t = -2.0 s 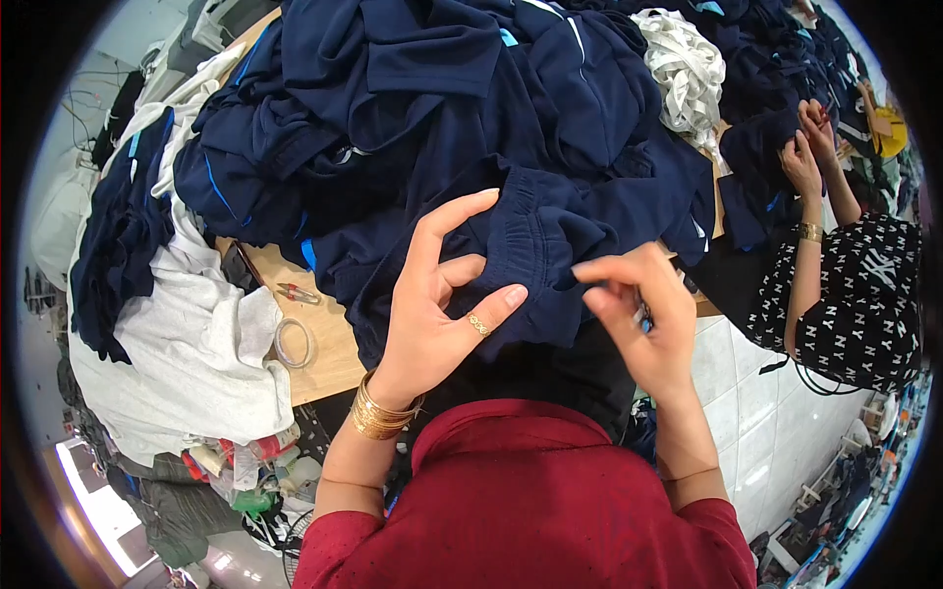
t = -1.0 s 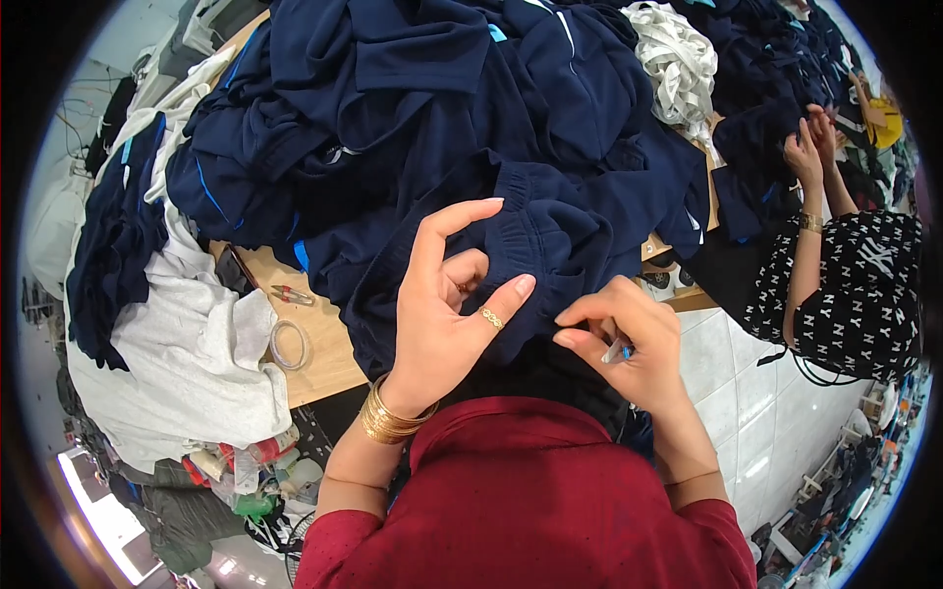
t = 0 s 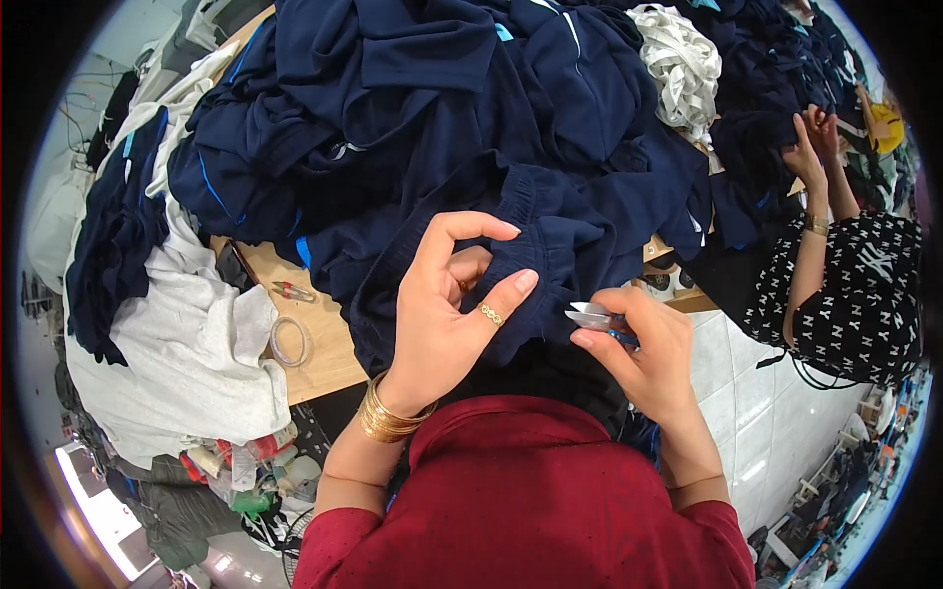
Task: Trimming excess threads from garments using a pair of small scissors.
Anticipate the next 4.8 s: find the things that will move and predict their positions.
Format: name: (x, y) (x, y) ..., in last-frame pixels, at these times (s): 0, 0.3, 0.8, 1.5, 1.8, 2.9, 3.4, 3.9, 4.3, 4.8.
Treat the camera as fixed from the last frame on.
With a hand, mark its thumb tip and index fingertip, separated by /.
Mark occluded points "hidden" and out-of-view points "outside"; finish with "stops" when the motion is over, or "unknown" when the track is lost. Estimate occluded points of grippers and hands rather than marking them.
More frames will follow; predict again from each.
blue-handled thread snips: (601, 320) (602, 326) (587, 332) (588, 329) (639, 350) (620, 338) (654, 317) (669, 283) (605, 328) (634, 279)
navy track pants with light blue trim: (479, 265) (486, 267) (492, 271) (498, 270) (499, 266) (502, 264) (488, 262) (474, 265) (481, 264) (456, 256)
left hand: (527, 282)/(504, 226) (536, 310)/(509, 223) (534, 312)/(502, 233) (540, 314)/(507, 235) (539, 317)/(503, 226) (539, 337)/(532, 244) (523, 330)/(494, 212) (483, 323)/(452, 186) (513, 327)/(486, 188) (544, 303)/(538, 218)
right hand: (572, 335)/(594, 306) (576, 332)/(596, 312) (569, 338)/(588, 317) (570, 338)/(590, 318) (578, 332)/(592, 302) (580, 325)/(587, 306) (593, 308)/(603, 290) (630, 269)/(643, 245) (554, 298)/(558, 277) (586, 294)/(585, 293)

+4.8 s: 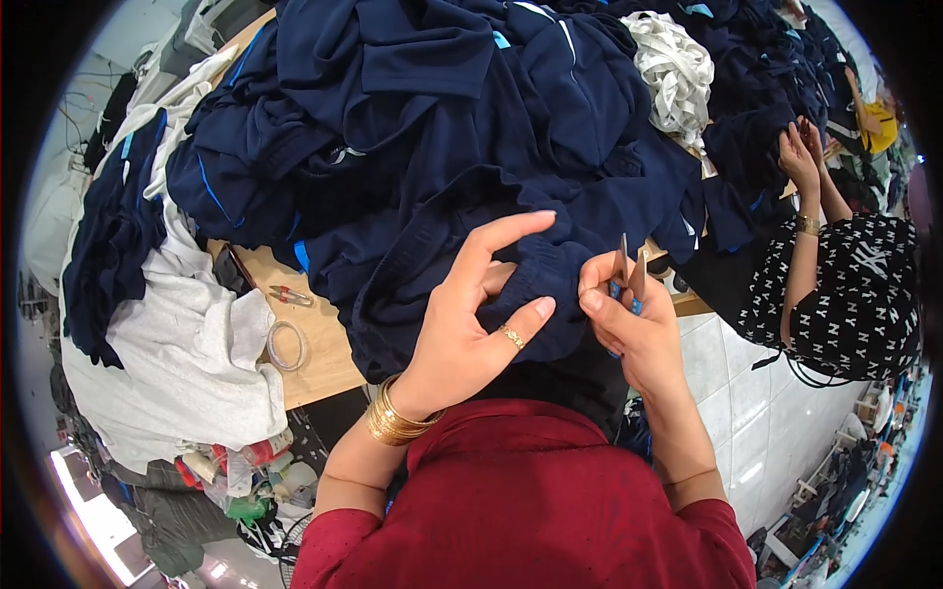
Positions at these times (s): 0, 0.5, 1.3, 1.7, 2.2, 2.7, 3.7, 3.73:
blue-handled thread snips: (631, 280) (661, 319) (609, 337) (595, 340) (601, 338) (607, 350) (625, 343) (623, 342)
navy track pants with light blue trim: (457, 258) (468, 252) (489, 253) (488, 246) (490, 244) (487, 242) stops
left hand: (543, 303)/(537, 220) (568, 313)/(568, 275) (542, 308)/(520, 269) (544, 319)/(518, 271) (546, 319)/(517, 271) (546, 309)/(535, 266) (540, 293)/(530, 279) (540, 294)/(530, 280)
right hand: (584, 294)/(583, 294) (614, 309)/(619, 297) (570, 348)/(592, 334) (564, 347)/(574, 331) (573, 335)/(575, 328) (586, 343)/(578, 358) (577, 340)/(607, 300) (573, 345)/(605, 303)

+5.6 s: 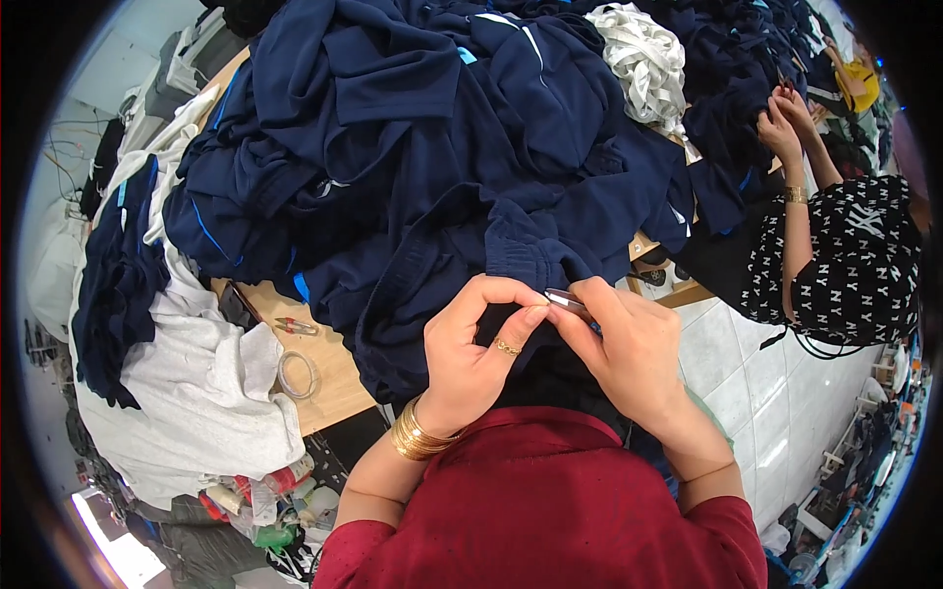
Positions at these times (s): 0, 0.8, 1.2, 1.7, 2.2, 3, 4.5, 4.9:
blue-handled thread snips: (575, 305) (576, 265) (582, 254) (568, 239) (523, 243) (543, 323) (560, 261) (546, 324)
navy track pants with light blue trim: hidden (418, 260) (416, 258) (458, 265) (440, 228) (445, 242) stops
right hand: (551, 309)/(582, 309) (553, 262)/(554, 251) (549, 254)/(549, 242) (535, 239)/(527, 231) (487, 266)/(490, 258) (509, 291)/(505, 271) (527, 256)/(524, 264) (521, 288)/(515, 274)

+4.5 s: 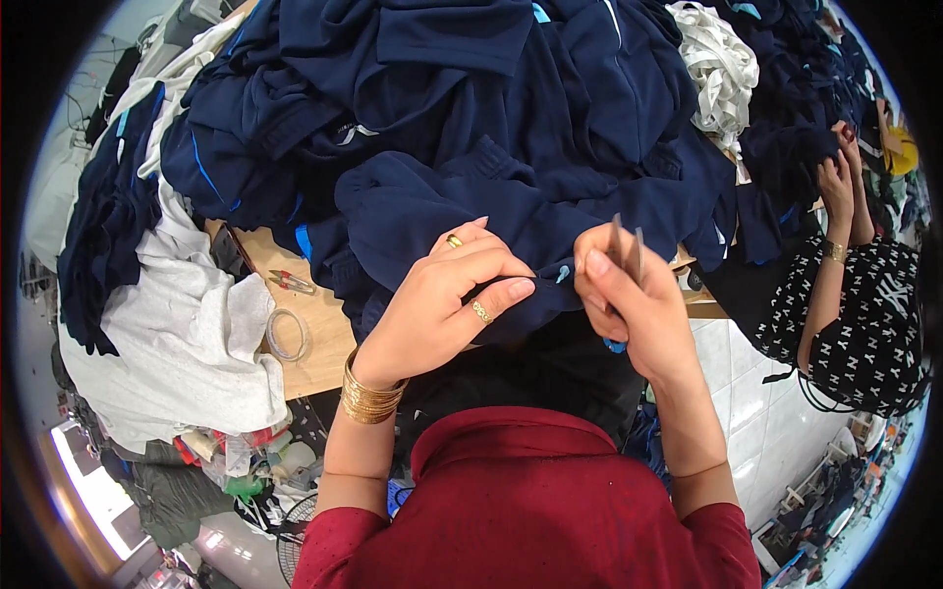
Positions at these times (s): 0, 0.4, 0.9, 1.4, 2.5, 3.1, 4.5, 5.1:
blue-handled thread snips: (623, 272) (595, 340) (613, 297) (624, 281) (607, 313) (593, 309) (582, 297) (581, 300)
navy track pants with light blue trim: (494, 228) (495, 226) (502, 228) (508, 229) (511, 233) (488, 223) (476, 219) (476, 217)
left hand: (529, 290)/(522, 280) (535, 291)/(528, 282) (548, 302)/(539, 281) (548, 311)/(536, 290) (539, 303)/(537, 286) (523, 282)/(514, 284) (531, 288)/(519, 289) (531, 286)/(520, 287)
right hand: (588, 259)/(581, 266) (570, 291)/(573, 278) (571, 299)/(580, 279) (569, 294)/(576, 283) (563, 314)/(574, 290) (572, 340)/(588, 295) (564, 313)/(582, 294) (556, 315)/(586, 300)

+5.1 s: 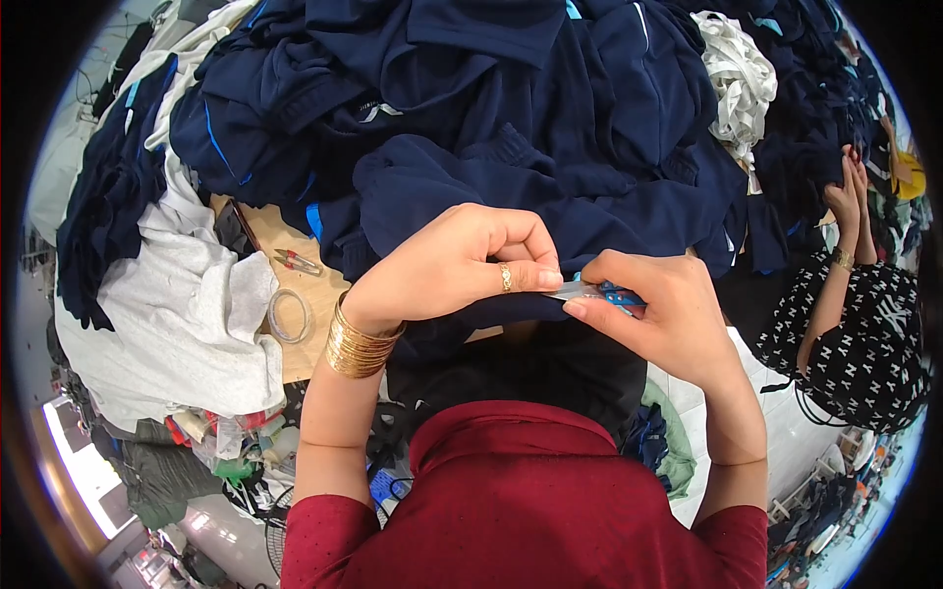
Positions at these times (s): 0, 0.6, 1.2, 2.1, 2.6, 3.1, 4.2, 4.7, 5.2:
blue-handled thread snips: (601, 293) (595, 295) (602, 278) (679, 303) (720, 304) (775, 307) (703, 307) (607, 285) (661, 214)
navy track pants with light blue trim: (501, 203) (499, 205) (499, 202) (522, 249) (546, 239) (530, 241) (516, 227) (491, 213) (467, 220)
left hand: (553, 275)/(541, 276) (548, 279)/(536, 280) (537, 268)/(526, 272) (438, 307)/(430, 301) (604, 315)/(612, 296) (337, 203)/(327, 188) (268, 279)/(274, 254) (508, 279)/(513, 253) (400, 250)/(456, 239)
right hand: (576, 307)/(605, 293) (574, 308)/(594, 289) (587, 293)/(610, 265) (657, 296)/(664, 307) (688, 292)/(691, 284) (756, 273)/(756, 264) (682, 297)/(682, 295) (567, 286)/(566, 250) (641, 220)/(637, 199)

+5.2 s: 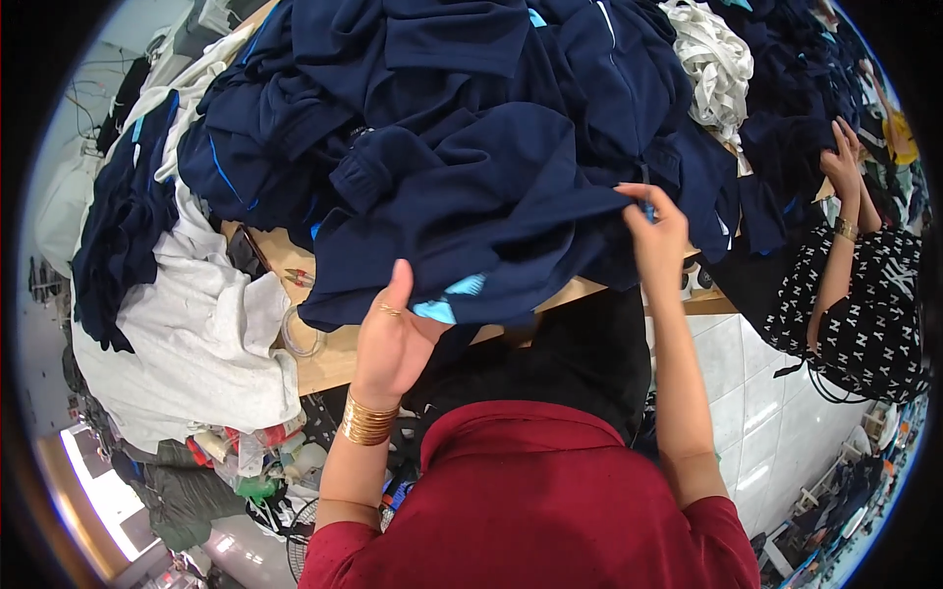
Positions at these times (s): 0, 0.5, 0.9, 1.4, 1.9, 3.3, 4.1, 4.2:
blue-handled thread snips: (648, 206) (669, 223) (660, 229) (664, 226) (673, 232) (665, 227) (766, 220) (770, 214)
navy track pants with light blue trim: (457, 228) (481, 229) (488, 228) (458, 227) (460, 233) (466, 233) (500, 244) (499, 243)
left hand: (394, 260)/(446, 247) (316, 252)/(355, 232) (343, 268)/(381, 248) (465, 281)/(476, 286) (492, 279)/(505, 239) (492, 334)/(490, 253) (334, 261)/(336, 243) (319, 228)/(318, 217)
right hand: (629, 214)/(623, 194) (653, 209)/(648, 208) (653, 200)/(665, 244) (652, 206)/(658, 211) (639, 234)/(635, 210) (649, 211)/(646, 208) (732, 217)/(736, 200) (736, 209)/(742, 192)

